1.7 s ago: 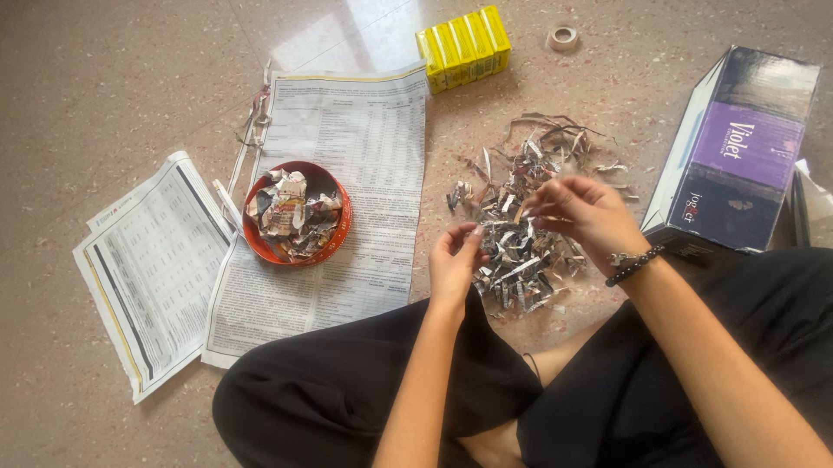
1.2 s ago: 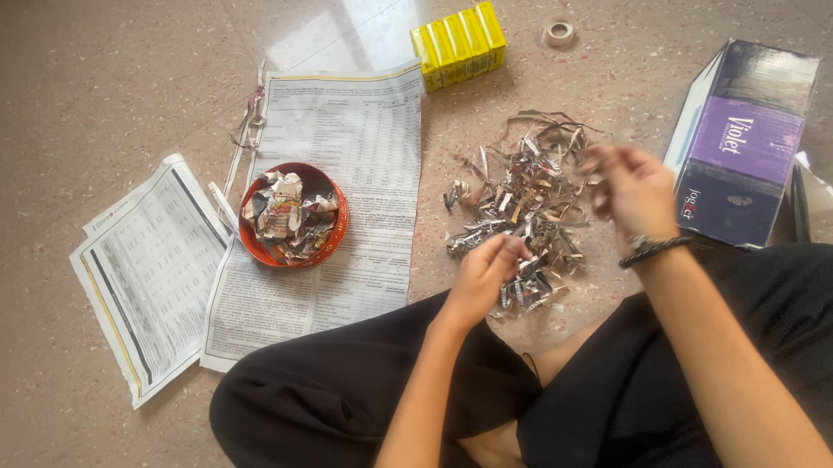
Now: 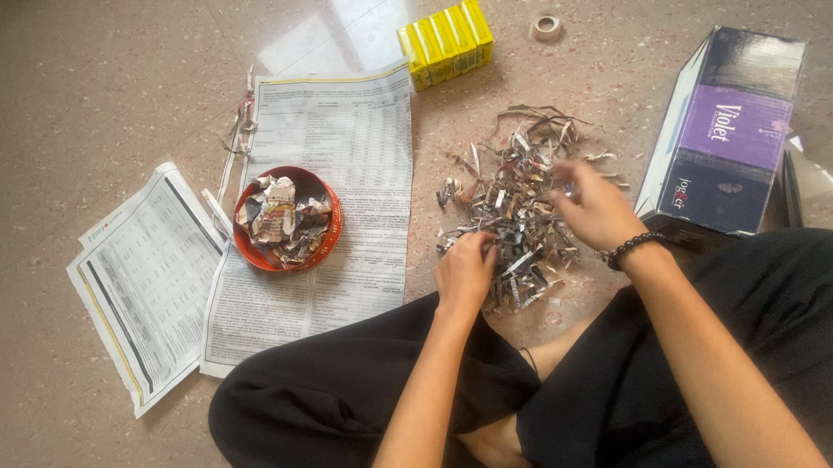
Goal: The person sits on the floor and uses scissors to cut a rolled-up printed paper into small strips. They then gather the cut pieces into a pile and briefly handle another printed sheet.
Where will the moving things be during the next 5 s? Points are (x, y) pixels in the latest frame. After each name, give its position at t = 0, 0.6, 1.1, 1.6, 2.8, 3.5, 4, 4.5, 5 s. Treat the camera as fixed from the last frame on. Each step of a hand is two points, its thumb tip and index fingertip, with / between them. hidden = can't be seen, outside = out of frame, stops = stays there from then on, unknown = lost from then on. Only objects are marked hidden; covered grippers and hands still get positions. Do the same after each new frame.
long newspaper strip: hidden hidden hidden hidden (514, 207) (495, 198) (518, 178) hidden hidden
left hand: (499, 245)/(491, 233) (494, 228)/(493, 220) (445, 214)/(449, 217) (506, 248)/(505, 224) (478, 220)/(472, 193) (436, 208)/(431, 184) (399, 219)/(391, 208) (524, 258)/(507, 245) (513, 233)/(506, 227)
right hand: (552, 197)/(556, 167) (519, 221)/(515, 218) (553, 193)/(554, 194) (593, 152)/(584, 121) (547, 195)/(542, 196) (533, 200)/(521, 205) (603, 140)/(595, 171) (631, 127)/(613, 144) (519, 226)/(515, 214)

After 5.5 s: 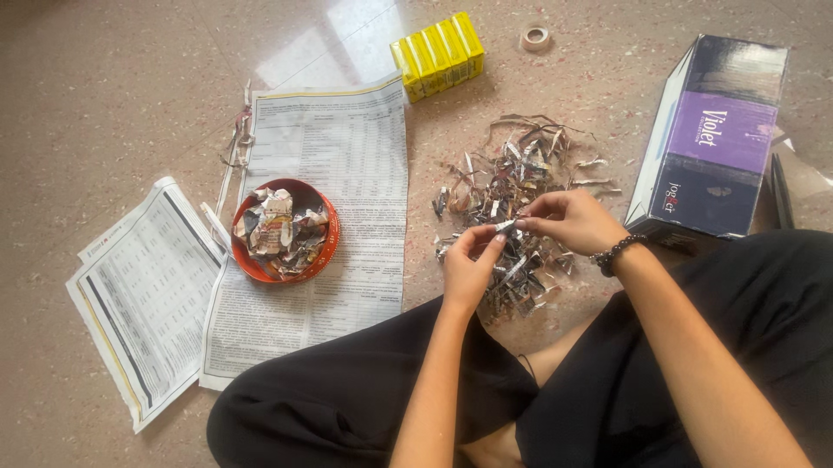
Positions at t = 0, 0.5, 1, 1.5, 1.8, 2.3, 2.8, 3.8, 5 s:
long newspaper strip: hidden hidden hidden hidden hidden hidden hidden (505, 234) (509, 212)
left hand: (499, 239)/(497, 231) (498, 239)/(495, 241) (474, 235)/(476, 242) (468, 226)/(467, 224) (509, 246)/(509, 232) (496, 244)/(493, 232) (511, 264)/(505, 240) (508, 243)/(504, 239) (475, 229)/(487, 241)
right hand: (523, 226)/(525, 221) (508, 240)/(507, 233) (540, 187)/(530, 177) (598, 142)/(593, 122) (514, 249)/(502, 211) (585, 147)/(587, 134) (530, 199)/(534, 192) (526, 209)/(530, 174) (563, 197)/(558, 194)

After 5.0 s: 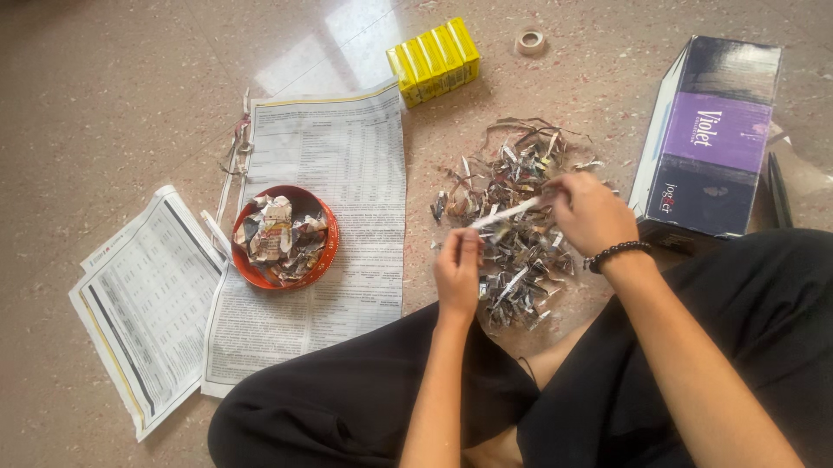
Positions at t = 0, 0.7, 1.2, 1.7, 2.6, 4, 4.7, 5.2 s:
long newspaper strip: (505, 213) (485, 209) (486, 202) (479, 203) hidden hidden hidden hidden
left hand: (471, 232)/(484, 242) (403, 225)/(423, 228) (405, 225)/(422, 226) (359, 233)/(374, 226) (461, 232)/(467, 221) (431, 240)/(440, 248) (465, 232)/(463, 218) (464, 236)/(465, 224)
right hand: (559, 197)/(554, 194) (544, 201)/(517, 181) (564, 171)/(569, 142) (554, 181)/(528, 184) (532, 265)/(541, 254) (540, 195)/(543, 214) (501, 282)/(497, 264) (497, 262)/(493, 245)

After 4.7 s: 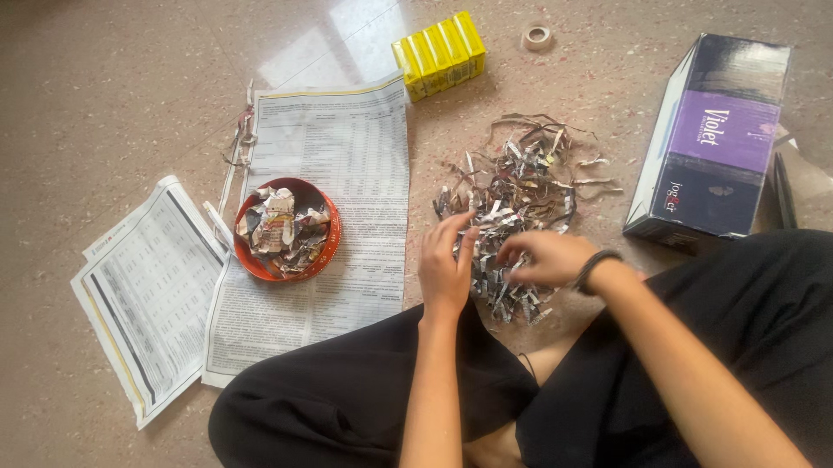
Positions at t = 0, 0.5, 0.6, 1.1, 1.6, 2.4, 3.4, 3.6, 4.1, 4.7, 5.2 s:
left hand: (469, 228)/(467, 214) (468, 231)/(469, 219) (492, 240)/(487, 222) (489, 245)/(489, 239) (487, 243)/(490, 236) (461, 239)/(461, 221) (495, 258)/(488, 238) (520, 319)/(498, 300) (492, 268)/(493, 265) (477, 255)/(473, 249) (477, 256)/(473, 251)
right hand: (504, 278)/(500, 261) (501, 259)/(496, 242) (505, 250)/(503, 228) (509, 248)/(502, 232) (499, 248)/(497, 234) (495, 255)/(486, 258) (525, 291)/(536, 278) (526, 261)/(537, 259) (501, 261)/(493, 260) (501, 258)/(497, 214) (524, 216)/(520, 198)

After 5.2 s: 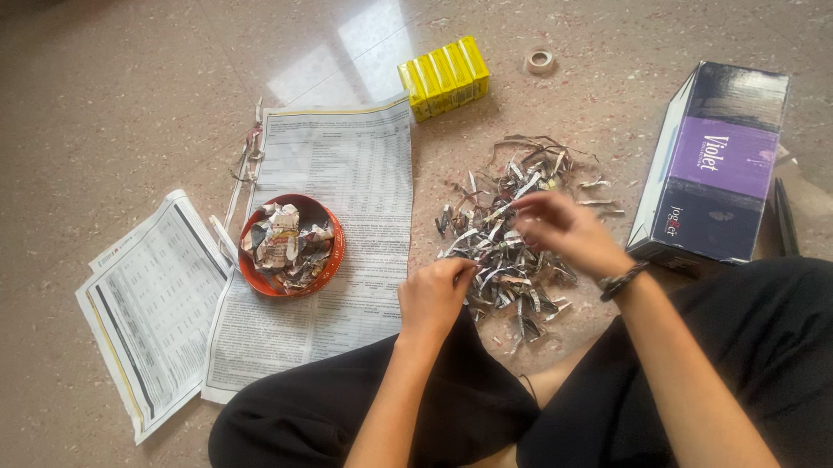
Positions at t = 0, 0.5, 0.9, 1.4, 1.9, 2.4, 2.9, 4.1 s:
long newspaper strip: hidden hidden hidden (503, 266) (509, 241) (499, 208) (499, 208) hidden
long newspaper strip: hidden hidden hidden hidden hidden hidden (507, 270) (483, 230)
left hand: (476, 268)/(473, 264) (444, 257)/(438, 245) (477, 277)/(480, 263) (489, 271)/(491, 271) (468, 260)/(469, 264) (523, 329)/(531, 322) (493, 260)/(497, 257) (455, 232)/(454, 232)
right hand: (523, 230)/(519, 212) (583, 194)/(578, 211) (549, 292)/(552, 288) (519, 266)/(524, 258) (530, 236)/(522, 245) (573, 189)/(561, 210) (505, 272)/(497, 260) (506, 243)/(500, 226)

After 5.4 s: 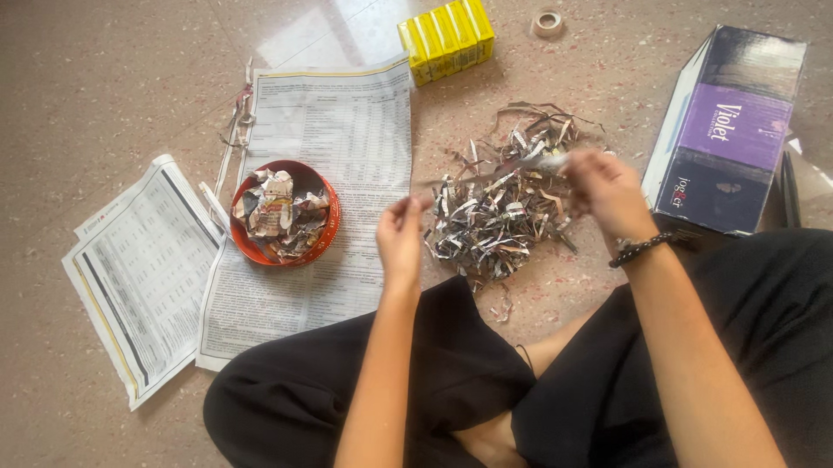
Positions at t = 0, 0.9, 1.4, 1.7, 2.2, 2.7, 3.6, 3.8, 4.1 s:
pile of shredded newspaper strips: (500, 205) (520, 197) (508, 199) (515, 196) (522, 201) (507, 196) stops
left hand: (416, 204)/(420, 202) (435, 218)/(437, 207) (484, 249)/(493, 218) (470, 232)/(471, 216) (477, 299)/(485, 254) (505, 251)/(491, 209) (493, 283)/(486, 229) (485, 256)/(486, 236) (473, 240)/(468, 225)
right hand: (574, 159)/(558, 171) (580, 176)/(567, 165) (516, 245)/(506, 210) (572, 203)/(554, 182) (588, 204)/(581, 159) (541, 237)/(535, 180) (528, 287)/(509, 217) (521, 254)/(508, 225) (571, 221)/(550, 196)

